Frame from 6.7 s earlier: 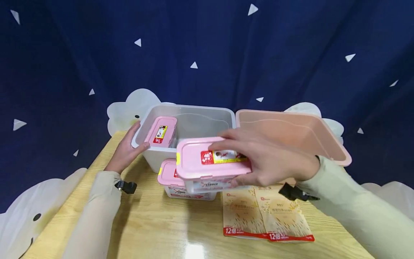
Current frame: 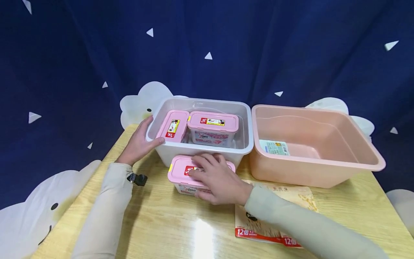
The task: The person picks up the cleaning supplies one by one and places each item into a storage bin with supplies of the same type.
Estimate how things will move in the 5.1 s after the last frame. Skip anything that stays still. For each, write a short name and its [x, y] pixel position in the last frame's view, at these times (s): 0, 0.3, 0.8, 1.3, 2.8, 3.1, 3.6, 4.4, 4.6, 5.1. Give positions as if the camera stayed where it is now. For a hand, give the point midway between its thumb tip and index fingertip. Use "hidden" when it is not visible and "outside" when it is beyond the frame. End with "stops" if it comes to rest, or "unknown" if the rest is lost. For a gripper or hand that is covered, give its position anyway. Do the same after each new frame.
right hand: [194, 184] [195, 186] [197, 181] [196, 183] [198, 183] [198, 184] [198, 184] [202, 181] stops

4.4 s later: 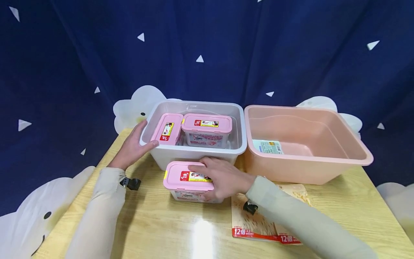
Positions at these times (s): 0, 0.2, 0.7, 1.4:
right hand: [197, 182] [197, 183] [196, 184] [205, 181]

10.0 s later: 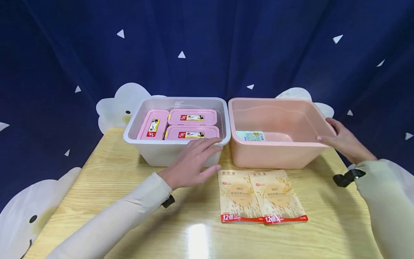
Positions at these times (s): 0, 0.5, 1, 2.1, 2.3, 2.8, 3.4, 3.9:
beige sachet with red stripe: [238, 196] [238, 196] [238, 196] [238, 200] [236, 199] [236, 195] [240, 193] [244, 176]
left hand: [224, 157] [231, 163] [240, 168] [235, 175] [232, 174] [235, 170] [245, 174] [253, 160]

